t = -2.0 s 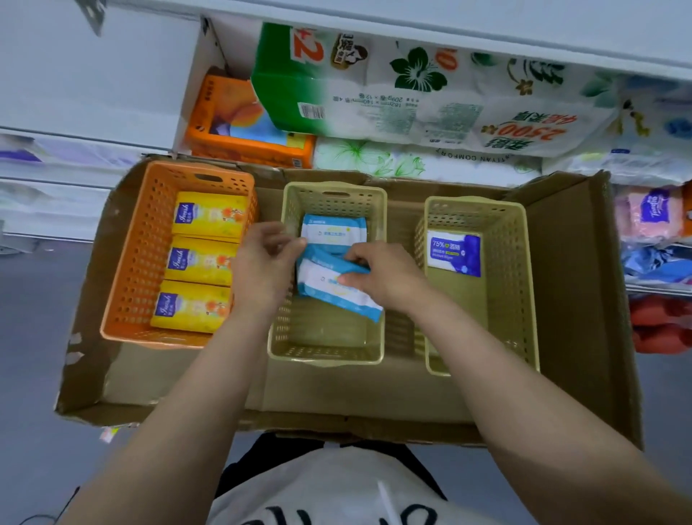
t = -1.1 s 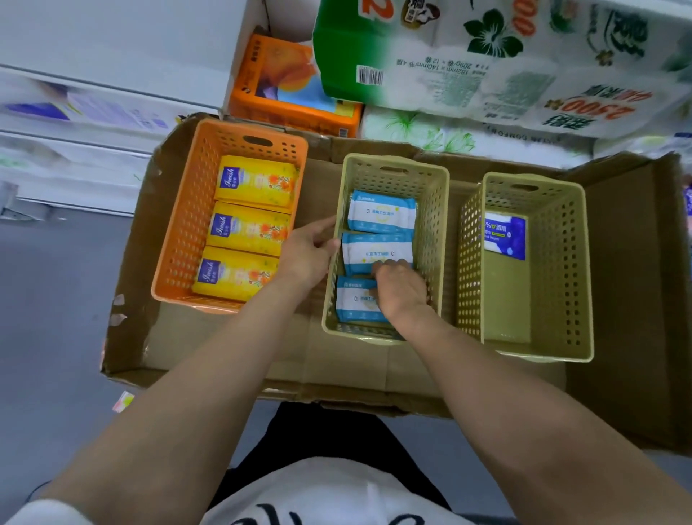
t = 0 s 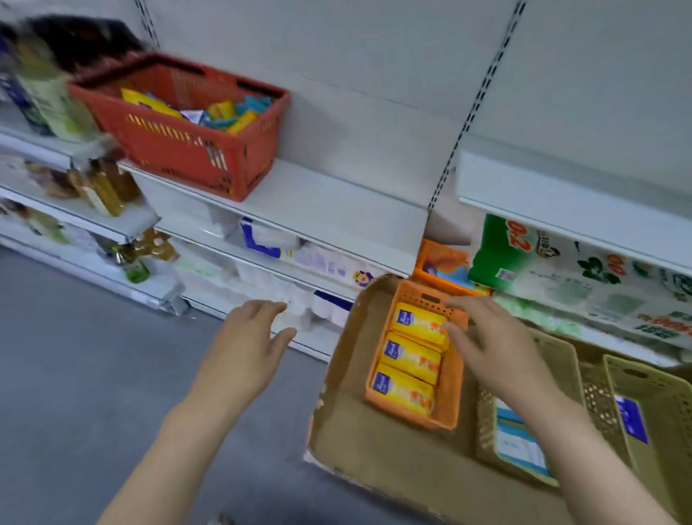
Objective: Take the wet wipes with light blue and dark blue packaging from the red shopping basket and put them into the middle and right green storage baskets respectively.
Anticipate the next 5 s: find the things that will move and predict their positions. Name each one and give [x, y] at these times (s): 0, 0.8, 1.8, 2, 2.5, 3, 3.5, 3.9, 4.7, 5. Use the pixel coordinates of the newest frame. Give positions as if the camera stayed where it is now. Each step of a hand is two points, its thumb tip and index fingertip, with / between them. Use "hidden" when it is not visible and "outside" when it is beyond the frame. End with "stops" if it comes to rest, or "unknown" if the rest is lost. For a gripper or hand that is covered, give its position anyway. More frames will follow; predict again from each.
light blue wet wipe pack: hidden [219, 129] [219, 129] [213, 105] [209, 90] [204, 81] [219, 127] [268, 288] [547, 429] [534, 390]
dark blue wet wipe pack: hidden [190, 120] [190, 120] [190, 120] [190, 120] [189, 70] [204, 107] [254, 227] [472, 350] [482, 339]
left hand: [291, 327]/[282, 310] [120, 107]/[120, 99] [173, 98]/[181, 93] [179, 98]/[187, 95] [187, 116]/[177, 111] [192, 49]/[191, 63] [205, 89]/[219, 103] [264, 193]/[269, 222] [488, 341]/[483, 336] [489, 334]/[483, 317]
right hand: [446, 327]/[443, 305] [208, 113]/[217, 107] [209, 138]/[214, 127] [210, 105]/[215, 107] [213, 77]/[214, 84] [205, 60]/[209, 75] [215, 109]/[229, 119] [242, 276]/[289, 280] [562, 426]/[601, 432] [545, 380]/[564, 385]

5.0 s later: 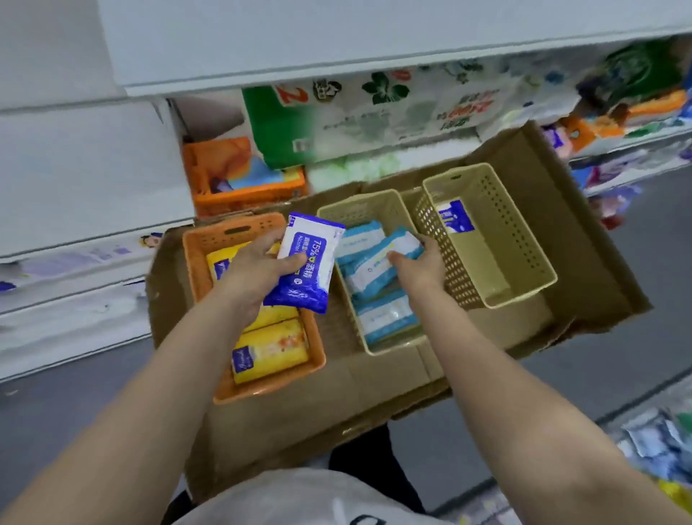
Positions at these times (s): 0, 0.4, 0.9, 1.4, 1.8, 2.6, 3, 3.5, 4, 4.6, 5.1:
light blue wet wipe pack: [383, 263] [358, 241] stops
dark blue wet wipe pack: [306, 262] [326, 263] [335, 257] [408, 223] [474, 228] [477, 257] [475, 262] [463, 248] [471, 247] stops
left hand: [307, 258]/[295, 233] [323, 264]/[300, 260] [328, 256]/[314, 249] [384, 222]/[372, 215] [455, 225]/[433, 204] [455, 231]/[437, 214] [450, 232]/[434, 215] [452, 232]/[433, 215] [403, 237]/[387, 224] [343, 283]/[329, 255] [342, 282]/[327, 256]
right hand: [386, 252]/[404, 242] [361, 238]/[368, 240] [361, 227]/[372, 242] [410, 221]/[410, 218] [467, 225]/[466, 221] [476, 252]/[469, 235] [466, 260]/[459, 246] [459, 245]/[462, 228] [441, 197]/[438, 191] [371, 288]/[359, 271] [358, 264]/[352, 252]

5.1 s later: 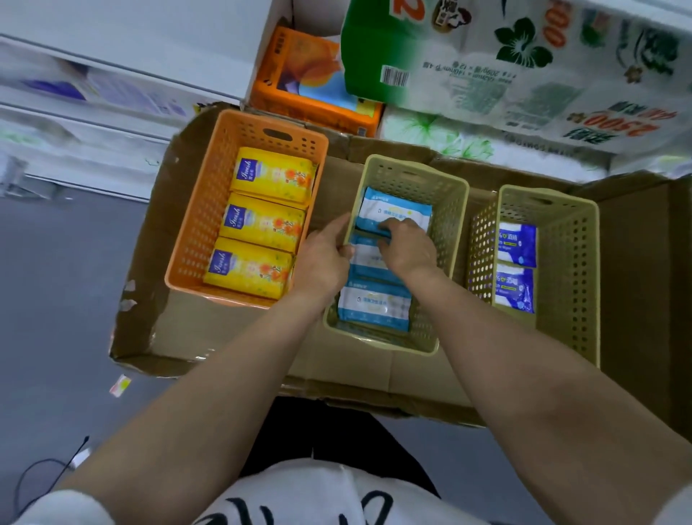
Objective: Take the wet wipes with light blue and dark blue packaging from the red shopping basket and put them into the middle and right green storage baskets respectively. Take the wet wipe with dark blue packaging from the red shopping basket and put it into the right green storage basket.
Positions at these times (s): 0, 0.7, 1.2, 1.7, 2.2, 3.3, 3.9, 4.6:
dark blue wet wipe pack: hidden hidden hidden outside outside outside outside [108, 239]
dark blue wet wipe pack: hidden hidden hidden outside outside outside outside [109, 368]
left hand: [349, 243]/[349, 208] [119, 175]/[125, 152] outside outside outside outside outside [21, 243]/[67, 213]
right hand: [381, 236]/[383, 223] [296, 151]/[310, 137] outside outside outside outside outside [76, 383]/[121, 416]

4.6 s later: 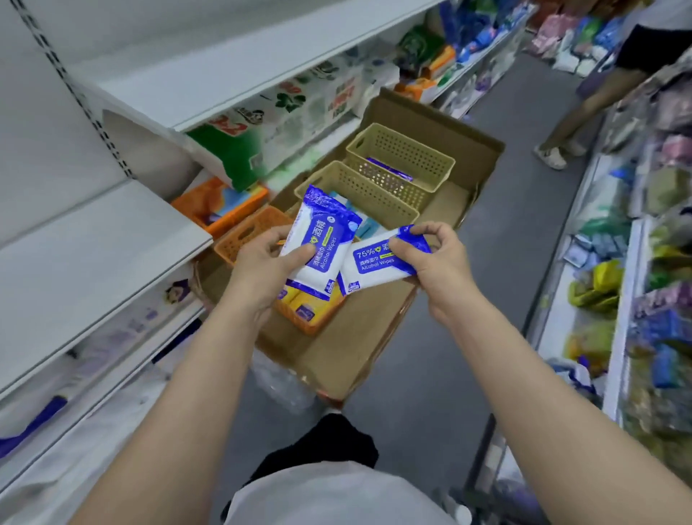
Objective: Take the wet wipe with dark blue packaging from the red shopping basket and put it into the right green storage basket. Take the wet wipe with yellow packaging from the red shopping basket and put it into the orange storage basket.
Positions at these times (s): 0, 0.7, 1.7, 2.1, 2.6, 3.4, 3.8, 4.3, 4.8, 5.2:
dark blue wet wipe pack: [319, 242] [351, 184] [384, 157] [390, 145] [369, 166] [369, 163] [377, 161] stops
dark blue wet wipe pack: [382, 259] [406, 165] [418, 184] stops
left hand: [317, 248]/[308, 234] [352, 175]/[342, 172] [382, 145]/[371, 152] [379, 143]/[365, 146] [379, 164]/[355, 152] [378, 159]/[354, 151] [358, 157]/[338, 163] [300, 438]/[246, 452] outside unknown
right hand: [390, 240]/[409, 229] [409, 160]/[407, 150] [398, 171]/[395, 168] [382, 134]/[379, 136] [368, 155]/[358, 154] [372, 162]/[361, 155] [376, 121]/[365, 114] [359, 228]/[335, 212] outside outside

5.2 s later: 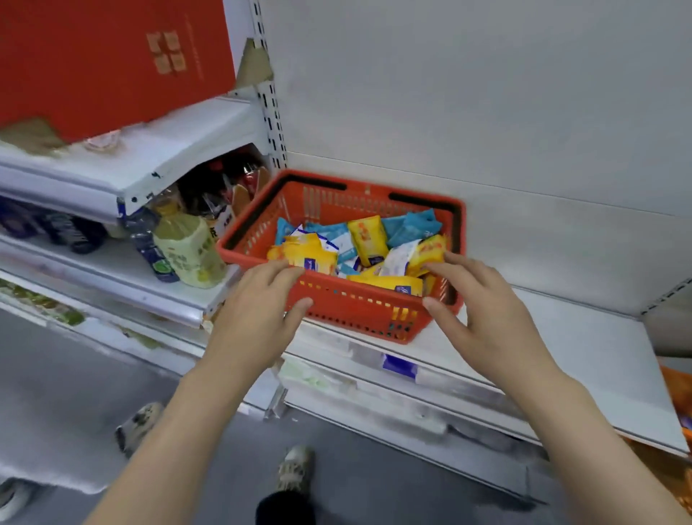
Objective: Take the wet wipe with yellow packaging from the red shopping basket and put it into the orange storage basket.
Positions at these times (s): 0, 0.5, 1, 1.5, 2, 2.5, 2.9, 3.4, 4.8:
yellow wet wipe pack: [386, 285] [386, 285] [390, 248] [377, 235] [404, 226] [630, 458] outside outside outside
yellow wet wipe pack: [307, 258] [307, 258] [310, 267] [311, 239] [346, 205] [507, 359] outside outside outside
left hand: [306, 300]/[297, 270] [320, 238]/[319, 229] [336, 262]/[333, 242] [317, 235]/[318, 215] [338, 205]/[342, 201] [488, 343]/[499, 336] outside outside outside
right hand: [427, 303]/[428, 269] [364, 268]/[376, 255] [384, 245]/[398, 250] [377, 232]/[400, 210] [402, 221]/[429, 207] [636, 460]/outside outside outside outside

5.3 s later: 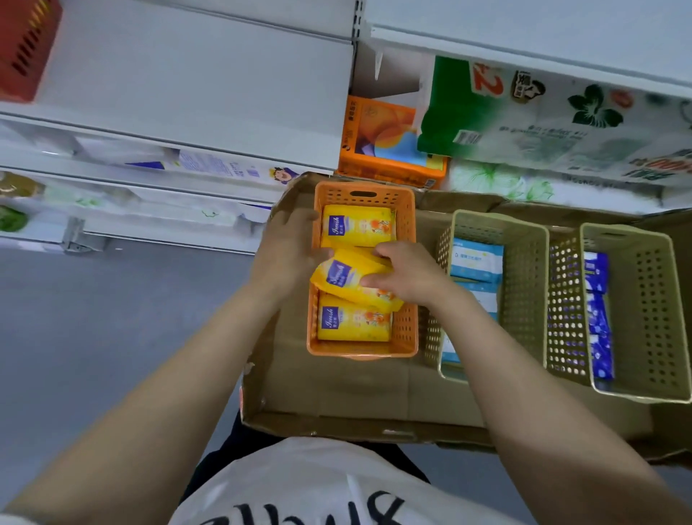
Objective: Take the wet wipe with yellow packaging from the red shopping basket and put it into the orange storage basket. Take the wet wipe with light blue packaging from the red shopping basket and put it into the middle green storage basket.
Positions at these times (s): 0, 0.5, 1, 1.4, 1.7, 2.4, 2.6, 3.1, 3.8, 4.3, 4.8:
left hand: [333, 251]/[320, 222] [321, 282]/[315, 250] [321, 281]/[312, 251] [329, 281]/[317, 252] [181, 271]/[187, 248] outside outside outside outside outside outside
right hand: [359, 281]/[368, 264] [350, 313]/[348, 291] [352, 309]/[355, 290] [352, 314]/[358, 292] [321, 280]/[332, 254] outside outside outside outside outside outside

